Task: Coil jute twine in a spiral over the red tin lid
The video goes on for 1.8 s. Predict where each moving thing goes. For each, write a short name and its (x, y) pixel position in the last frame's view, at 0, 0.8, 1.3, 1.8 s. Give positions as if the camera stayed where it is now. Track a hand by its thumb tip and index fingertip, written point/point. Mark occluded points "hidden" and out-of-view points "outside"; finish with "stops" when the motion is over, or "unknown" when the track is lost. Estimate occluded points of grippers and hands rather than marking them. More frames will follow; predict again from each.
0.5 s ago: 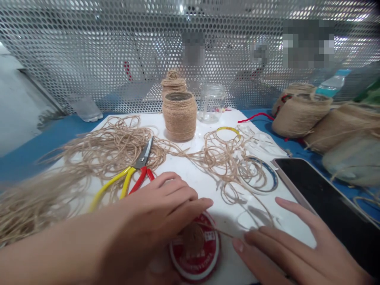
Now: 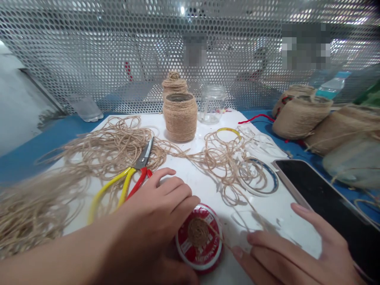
left hand: outside/(190, 220) (209, 273)/(205, 208) (197, 237)/(199, 241) (192, 222)/(194, 229)
right hand: (263, 253)/(240, 255) (255, 259)/(229, 256) (256, 262)/(229, 257) (256, 265)/(230, 257)

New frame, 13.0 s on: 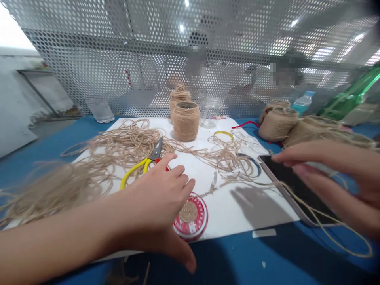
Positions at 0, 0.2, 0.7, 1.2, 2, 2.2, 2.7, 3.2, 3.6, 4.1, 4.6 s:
red tin lid: (189, 215) (189, 218) (189, 219) (191, 219) (188, 224) (186, 223) (187, 222) (189, 223) (193, 222) (193, 222) (193, 225)
jute twine strand: (229, 184) (211, 196) (200, 199) (205, 209) (191, 219) (189, 219) (190, 219) (193, 214) (196, 214) (196, 213) (197, 211)
left hand: (197, 273)/(193, 196) (175, 253)/(190, 200) (175, 227)/(174, 206) (180, 241)/(175, 206) (181, 242)/(176, 201) (180, 244)/(176, 203) (179, 245)/(172, 203) (180, 247)/(171, 205) (182, 246)/(171, 204) (182, 245)/(170, 207) (186, 206)/(179, 209)
right hand: (284, 180)/(266, 171) (240, 211)/(220, 202) (212, 198)/(208, 200) (222, 214)/(211, 214) (197, 226)/(197, 224) (195, 228)/(202, 230) (187, 228)/(196, 221) (189, 213)/(199, 213) (192, 211)/(205, 216) (194, 210)/(202, 216) (212, 208)/(211, 216)

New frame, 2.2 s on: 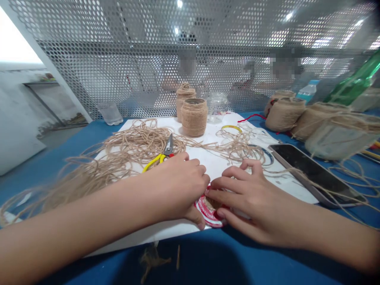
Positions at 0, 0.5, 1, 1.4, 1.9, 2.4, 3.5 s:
red tin lid: (210, 207) (211, 206) (213, 206) (215, 206) stops
jute twine strand: (214, 202) (214, 202) (215, 198) (217, 199) (218, 199) (219, 196) (232, 200)
left hand: (205, 227)/(196, 191) (205, 228)/(193, 191) (206, 229)/(193, 193) (208, 228)/(192, 192) (208, 227)/(192, 194) (208, 191)/(201, 194) (211, 184)/(203, 188)
right hand: (221, 208)/(227, 211) (213, 209)/(219, 205) (212, 197)/(221, 198) (214, 196)/(227, 200) (215, 195)/(223, 200) (234, 192)/(233, 200) (243, 200)/(248, 210)

